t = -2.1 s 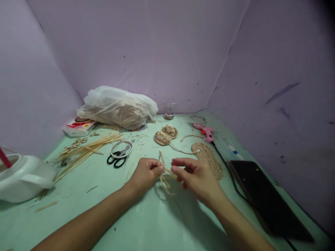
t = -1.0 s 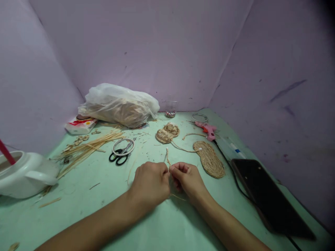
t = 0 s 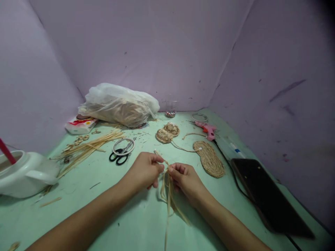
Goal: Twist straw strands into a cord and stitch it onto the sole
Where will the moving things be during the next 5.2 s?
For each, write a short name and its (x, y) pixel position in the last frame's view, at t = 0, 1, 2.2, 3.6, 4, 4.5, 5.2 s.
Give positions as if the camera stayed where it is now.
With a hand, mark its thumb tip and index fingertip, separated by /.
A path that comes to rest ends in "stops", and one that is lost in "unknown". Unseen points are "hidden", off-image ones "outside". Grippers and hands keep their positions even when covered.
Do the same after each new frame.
left hand: (164, 167)/(166, 167) (163, 176)/(162, 181) (166, 171)/(164, 174) (170, 171)/(170, 175) (166, 176)/(165, 179) (167, 175)/(168, 178) (164, 168)/(161, 168)
right hand: (166, 168)/(170, 175) (169, 173)/(170, 179) (170, 166)/(167, 169) (165, 169)/(169, 173) (164, 171)/(167, 173) (171, 171)/(170, 177) (170, 175)/(167, 181)

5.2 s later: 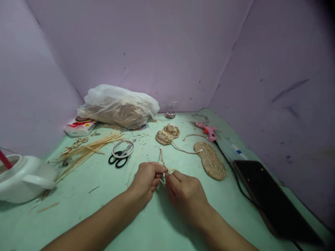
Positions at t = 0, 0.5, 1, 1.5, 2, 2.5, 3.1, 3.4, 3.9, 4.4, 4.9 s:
braided straw cord with loose strands: (165, 169) (165, 168) (171, 173) (182, 188) (170, 173) (167, 176) (171, 167) (170, 168) (166, 169) (164, 172) (164, 175)
left hand: (164, 171)/(161, 171) (167, 171)/(164, 173) (171, 179)/(170, 183) (175, 197)/(170, 200) (172, 178)/(169, 183) (164, 180)/(163, 182) (166, 183)/(167, 184) (170, 194)/(175, 188) (167, 175)/(170, 179) (162, 180)/(164, 185) (164, 180)/(162, 185)
right hand: (171, 179)/(168, 184) (177, 164)/(175, 169) (175, 161)/(172, 166) (177, 162)/(176, 166) (172, 165)/(170, 174) (168, 179)/(169, 183) (170, 172)/(171, 175) (169, 171)/(172, 174) (165, 172)/(168, 179) (164, 176)/(165, 181) (166, 178)/(167, 183)

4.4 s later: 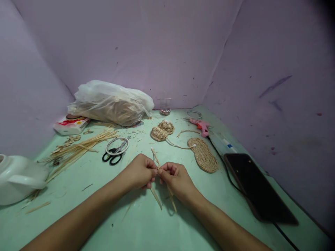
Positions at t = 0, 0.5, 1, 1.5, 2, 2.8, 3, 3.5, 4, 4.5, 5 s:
braided straw cord with loose strands: (158, 167) (158, 170) (159, 171) (158, 169) (158, 165) (176, 185) (177, 186) (163, 167) (162, 166) (164, 163) (162, 166)
left hand: (156, 175)/(158, 180) (158, 175)/(156, 180) (155, 173)/(156, 177) (158, 170)/(153, 170) (158, 169)/(157, 169) (175, 191)/(167, 198) (176, 191)/(168, 198) (165, 168)/(164, 175) (161, 167)/(158, 171) (167, 183)/(168, 185) (164, 168)/(164, 175)
right hand: (158, 172)/(159, 176) (160, 173)/(160, 178) (163, 172)/(162, 177) (164, 177)/(162, 182) (160, 182)/(157, 179) (170, 156)/(174, 161) (170, 156)/(173, 160) (162, 169)/(163, 176) (164, 165)/(165, 168) (165, 165)/(166, 167) (161, 167)/(162, 171)

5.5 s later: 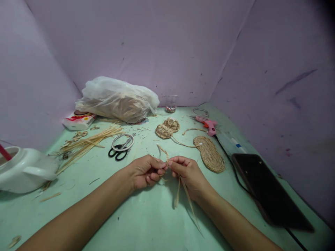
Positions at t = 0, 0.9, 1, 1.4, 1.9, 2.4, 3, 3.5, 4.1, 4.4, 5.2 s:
left hand: (165, 167)/(165, 169) (165, 171)/(164, 174) (165, 171)/(164, 175) (164, 169)/(166, 172) (164, 166)/(161, 166) (167, 167)/(166, 170) (165, 164)/(165, 171) (172, 183)/(175, 178) (167, 165)/(169, 173) (171, 166)/(167, 171) (168, 168)/(167, 170)
right hand: (166, 163)/(167, 165) (165, 166)/(166, 170) (165, 166)/(166, 171) (169, 167)/(167, 171) (168, 176)/(165, 181) (169, 160)/(167, 169) (170, 163)/(171, 169) (170, 164)/(170, 165) (165, 165)/(167, 171) (166, 167)/(169, 174) (166, 165)/(167, 169)

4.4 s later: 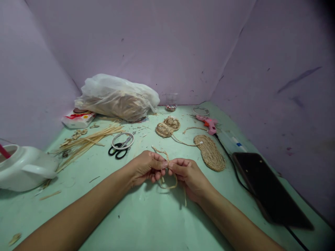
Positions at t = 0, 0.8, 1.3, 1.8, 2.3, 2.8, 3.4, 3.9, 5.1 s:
left hand: (171, 165)/(167, 170) (168, 166)/(167, 169) (165, 164)/(166, 165) (163, 162)/(163, 163) (170, 164)/(169, 169) (167, 165)/(167, 170) (166, 162)/(168, 163) (169, 169)/(169, 173) (164, 165)/(163, 164)
right hand: (167, 166)/(169, 172) (167, 164)/(167, 168) (169, 166)/(169, 171) (165, 171)/(165, 179) (166, 166)/(167, 173) (170, 162)/(171, 167) (167, 163)/(169, 167) (168, 166)/(170, 168) (168, 174)/(165, 179)

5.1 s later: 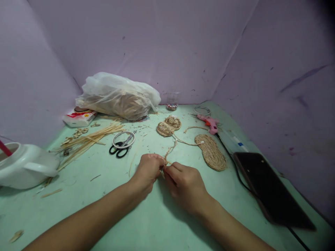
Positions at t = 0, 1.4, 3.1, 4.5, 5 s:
braided straw cord with loose strands: (165, 160) (182, 174) (161, 155) (178, 172) (175, 176)
short twisted straw cord: (184, 143) (184, 143) (178, 137) (186, 146) (183, 149)
left hand: (165, 164)/(164, 163) (178, 184)/(174, 189) (160, 158)/(156, 164) (176, 179)/(168, 183) (172, 175)/(167, 178)
right hand: (169, 174)/(166, 178) (190, 142)/(191, 146) (181, 136)/(180, 135) (188, 143)/(178, 142) (185, 148)/(174, 151)

